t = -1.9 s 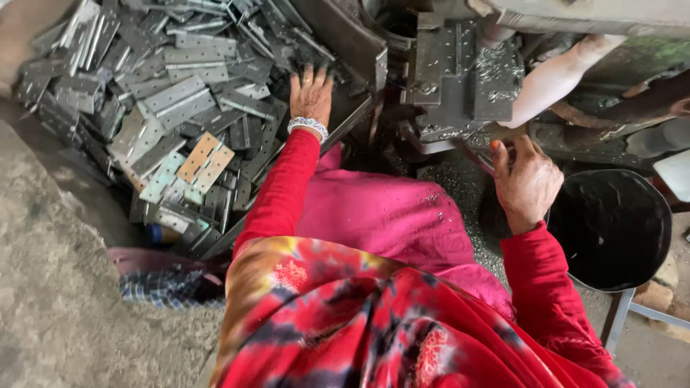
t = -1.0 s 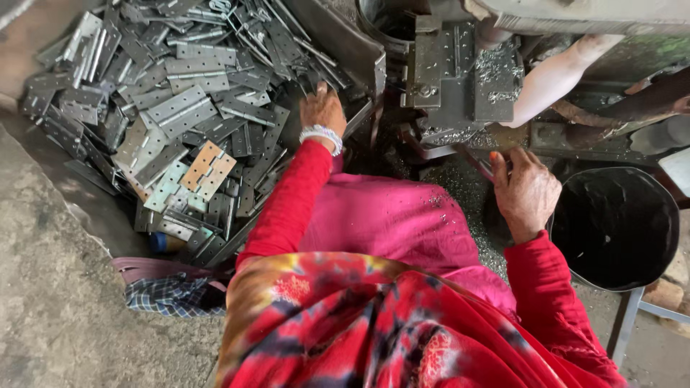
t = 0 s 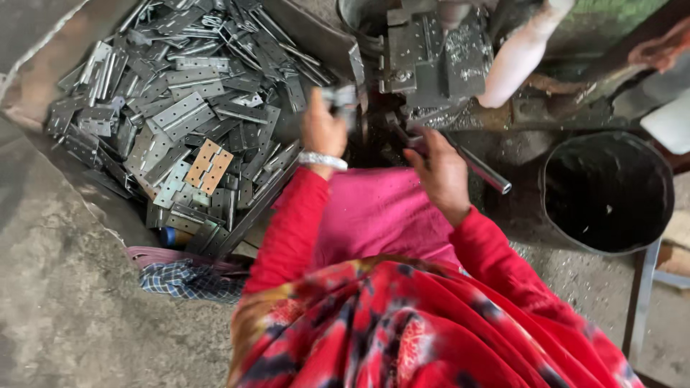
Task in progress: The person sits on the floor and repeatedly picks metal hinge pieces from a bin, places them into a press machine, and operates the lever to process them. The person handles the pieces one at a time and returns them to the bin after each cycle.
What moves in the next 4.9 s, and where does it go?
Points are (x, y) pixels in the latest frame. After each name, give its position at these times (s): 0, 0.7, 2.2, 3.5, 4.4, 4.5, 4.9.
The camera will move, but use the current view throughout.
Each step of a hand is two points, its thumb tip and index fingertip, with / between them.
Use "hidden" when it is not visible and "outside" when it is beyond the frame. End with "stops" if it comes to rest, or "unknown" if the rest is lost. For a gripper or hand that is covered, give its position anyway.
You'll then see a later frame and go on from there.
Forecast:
grey steel hinge: (341, 101) (420, 139) (421, 150) (417, 142) (331, 125) (333, 140) (346, 165)
left hand: (347, 103)/(333, 102) (401, 137)/(402, 125) (421, 143)/(424, 141) (408, 147)/(413, 154) (312, 167)/(319, 160) (317, 163)/(323, 160) (351, 164)/(352, 154)
right hand: (409, 152)/(420, 129) (433, 151)/(428, 125) (430, 164)/(425, 146) (417, 167)/(427, 125) (345, 134)/(343, 96) (349, 147)/(344, 113) (362, 185)/(346, 146)

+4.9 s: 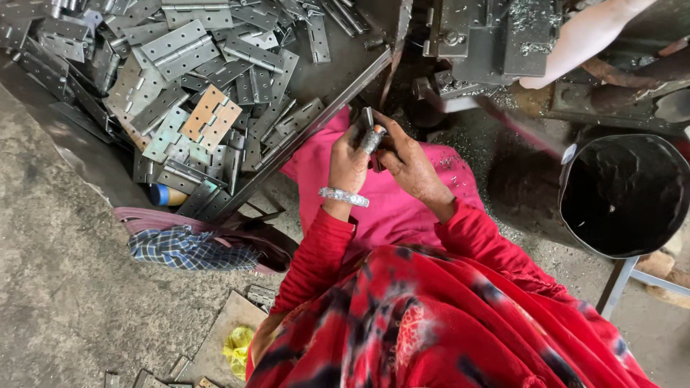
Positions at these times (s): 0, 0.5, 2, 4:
grey steel hinge: (370, 131) (378, 122) (392, 135) hidden
left hand: (376, 131)/(376, 119) (387, 132)/(371, 111) (393, 146)/(388, 123) unknown
right hand: (384, 156)/(374, 110) (391, 159)/(390, 104) (394, 166)/(408, 115) (549, 118)/(551, 104)

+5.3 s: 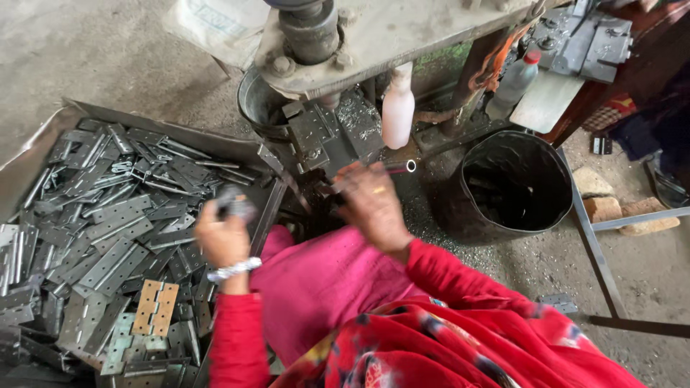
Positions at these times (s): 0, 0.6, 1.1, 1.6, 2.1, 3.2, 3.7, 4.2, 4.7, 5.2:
grey steel hinge: (233, 205) (335, 216) (325, 178) (339, 188) (322, 208) (330, 210) (303, 136) (317, 139) (319, 138) (313, 136)
bent metal press lever: (386, 169) (386, 169) (386, 169) (386, 169) (386, 169) (386, 169) (362, 173) (368, 176) (388, 201) (379, 195)
left hand: (239, 204)/(230, 200) (335, 219)/(335, 208) (309, 212)/(308, 201) (315, 205)/(320, 198) (309, 203)/(327, 201) (319, 211)/(317, 206) (320, 160)/(302, 140) (348, 161)/(333, 159) (342, 162)/(333, 155) (337, 157)/(332, 153)
right hand: (344, 207)/(341, 172) (354, 232)/(344, 206) (332, 190)/(332, 164) (341, 186)/(340, 169) (334, 213)/(327, 190) (342, 207)/(342, 203) (368, 169)/(380, 163) (385, 179)/(397, 179) (388, 203)/(410, 208) (390, 194)/(411, 207)

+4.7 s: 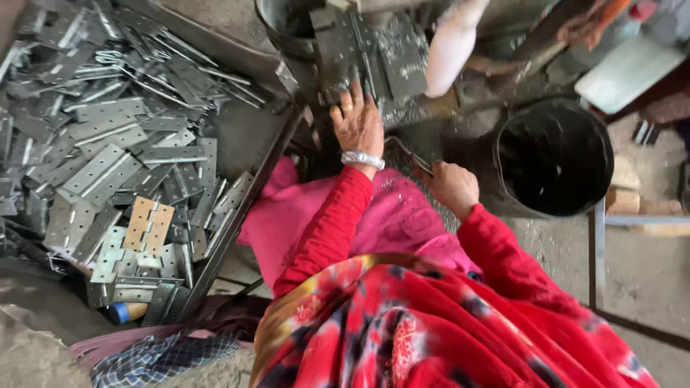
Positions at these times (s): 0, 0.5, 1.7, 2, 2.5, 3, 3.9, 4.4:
grey steel hinge: (354, 73) (348, 69) (329, 42) (334, 66) (357, 70) (353, 93) (347, 79) (350, 66)
bent metal press lever: (416, 162) (406, 153) (399, 155) (403, 150) (403, 154) (401, 142) (405, 157) (408, 156)
left hand: (375, 108)/(367, 97) (371, 101)/(366, 94) (351, 73)/(347, 62) (358, 101)/(353, 87) (374, 89)/(378, 73) (367, 114)/(357, 104) (368, 100)/(358, 90) (364, 87)/(357, 78)
right hand: (417, 165)/(439, 174) (420, 154)/(438, 172) (414, 166)/(433, 182) (416, 136)/(433, 133) (414, 127)/(426, 125) (413, 125)/(427, 135) (412, 162)/(430, 179) (416, 157)/(434, 177)

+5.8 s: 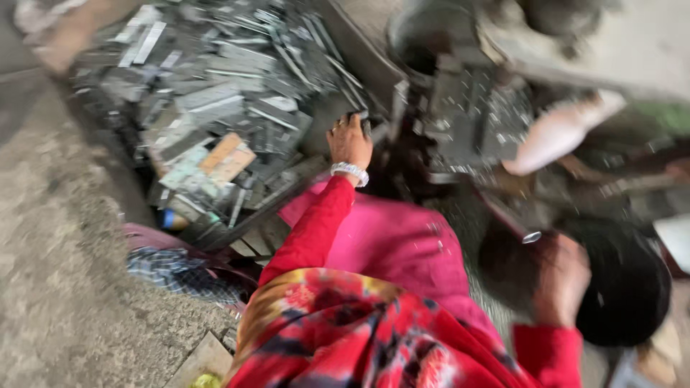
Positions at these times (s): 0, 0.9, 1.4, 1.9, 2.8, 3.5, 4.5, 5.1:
grey steel hinge: hidden hidden hidden (336, 116) (427, 207) (467, 156) (458, 133) (462, 127)
bent metal press lever: (496, 209) (496, 195) (499, 215) (506, 197) (506, 197) hidden (474, 218) (478, 212)
left hand: (371, 130)/(368, 124) (355, 115)/(362, 107) (336, 123)/(336, 115) (345, 132)/(331, 122) (429, 224)/(428, 219) (460, 157)/(454, 144) (465, 160)/(462, 149) (467, 159)/(462, 151)
right hand: (549, 243)/(543, 233) (517, 216)/(516, 217) (503, 235)/(509, 221) (491, 232)/(517, 210) (431, 236)/(433, 220) (503, 189)/(524, 168) (474, 231)/(485, 249) (473, 231)/(488, 249)

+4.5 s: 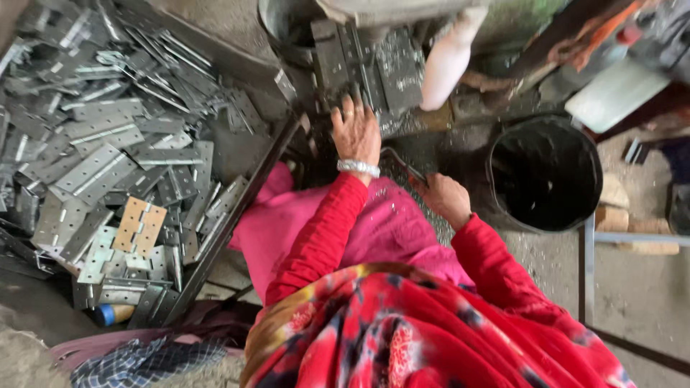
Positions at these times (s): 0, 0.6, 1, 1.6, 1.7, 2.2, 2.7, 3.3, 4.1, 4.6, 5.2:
grey steel hinge: (351, 93) (353, 84) (349, 76) (345, 69) (340, 65) (345, 65) (346, 47) (384, 88) (356, 107) (381, 100) (359, 86)
bent metal press lever: (405, 166) (406, 159) (400, 153) (399, 158) (398, 163) (402, 163) (405, 159) (398, 148) stops
left hand: (371, 116)/(364, 106) (373, 114)/(366, 107) (366, 103)/(361, 98) (366, 100)/(360, 88) (366, 97)/(361, 87) (361, 91)/(357, 75) (364, 83)/(362, 75) (370, 107)/(381, 92) (372, 117)/(369, 107) (387, 106)/(390, 96) (378, 103)/(362, 97)
right hand: (412, 177)/(430, 188) (411, 177)/(433, 186) (407, 166)/(430, 177) (415, 168)/(421, 180) (409, 171)/(424, 188) (411, 172)/(427, 191) (413, 172)/(430, 190) (410, 131)/(424, 140) (418, 134)/(432, 143) (418, 138)/(432, 148) (416, 141)/(431, 150)

